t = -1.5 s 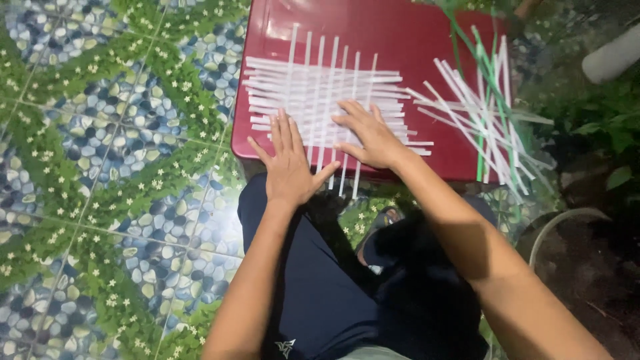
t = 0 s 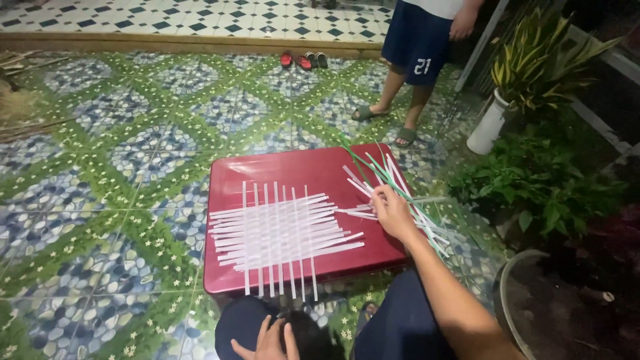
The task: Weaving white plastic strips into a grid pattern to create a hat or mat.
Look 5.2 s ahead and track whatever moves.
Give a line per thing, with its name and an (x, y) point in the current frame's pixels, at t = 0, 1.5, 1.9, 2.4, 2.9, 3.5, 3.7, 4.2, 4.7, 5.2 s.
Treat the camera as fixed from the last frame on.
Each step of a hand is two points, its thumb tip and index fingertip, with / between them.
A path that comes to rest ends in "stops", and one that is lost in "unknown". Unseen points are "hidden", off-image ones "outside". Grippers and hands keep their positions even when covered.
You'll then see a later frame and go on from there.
white plastic strip: hidden (394, 302) (382, 303) (369, 298) (369, 297) (355, 300) stops
left hand: (286, 319)/(288, 325) (299, 306)/(319, 321) (303, 310)/(322, 324) (301, 314)/(318, 322) (292, 313)/(304, 328) (272, 320)/(300, 326) (281, 309)/(300, 322) (274, 312)/(292, 320) (299, 298)/(290, 319) (284, 303)/(297, 314)
right hand: (374, 195)/(372, 199) (368, 298)/(363, 302) (359, 298)/(350, 299) (347, 294)/(340, 295) (347, 296)/(344, 301) (332, 300)/(326, 299) stops

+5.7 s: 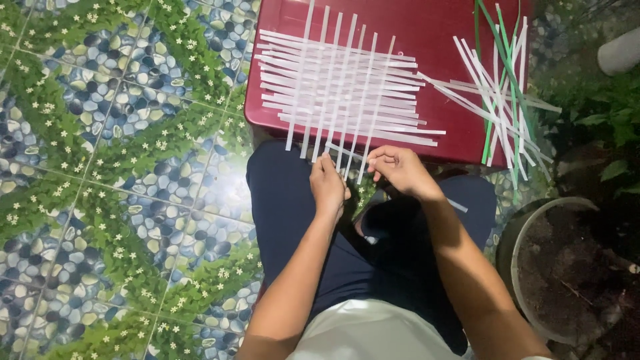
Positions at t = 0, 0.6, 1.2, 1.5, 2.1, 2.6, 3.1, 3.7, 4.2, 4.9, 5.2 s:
white plastic strip: (398, 176) (399, 169) (390, 170) (387, 170) (387, 167) (385, 166) (379, 163) (380, 161) (378, 161) (366, 159) (366, 157)
left hand: (322, 158)/(336, 170) (313, 154)/(320, 171) (309, 158)/(319, 176) (300, 162)/(322, 175) (301, 157)/(319, 174) (304, 157)/(320, 173) (298, 151)/(318, 167) (298, 142)/(309, 161) stops
right hand: (373, 163)/(366, 158) (375, 167)/(366, 164) (380, 173)/(380, 161) (387, 172)/(382, 167) (384, 168)/(379, 163) (383, 167)/(379, 163) (380, 165)/(375, 163) (378, 159)/(374, 155) (375, 159)/(372, 157) (367, 161)/(373, 145) (377, 173)/(377, 160)

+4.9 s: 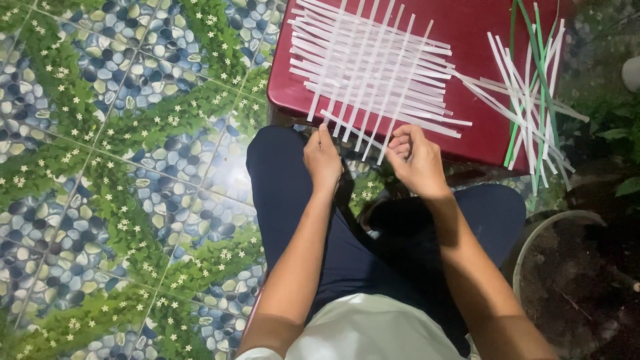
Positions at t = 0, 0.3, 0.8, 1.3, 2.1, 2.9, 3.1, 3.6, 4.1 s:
white plastic strip: (388, 151) (388, 150) (384, 138) (380, 132) (382, 119) (373, 120) (374, 118) (383, 106) (383, 106)
left hand: (319, 129)/(331, 149) (320, 127)/(332, 148) (318, 128)/(330, 151) (340, 129)/(342, 151) (387, 134)/(335, 109) (379, 141)/(335, 111) (386, 134)/(335, 110) stops
right hand: (389, 154)/(397, 137) (397, 167)/(399, 154) (391, 150)/(398, 138) (400, 142)/(401, 139) (399, 121)/(401, 119) (360, 127)/(371, 79) (354, 126)/(365, 64) (362, 104)/(367, 68) (362, 104)/(367, 68)

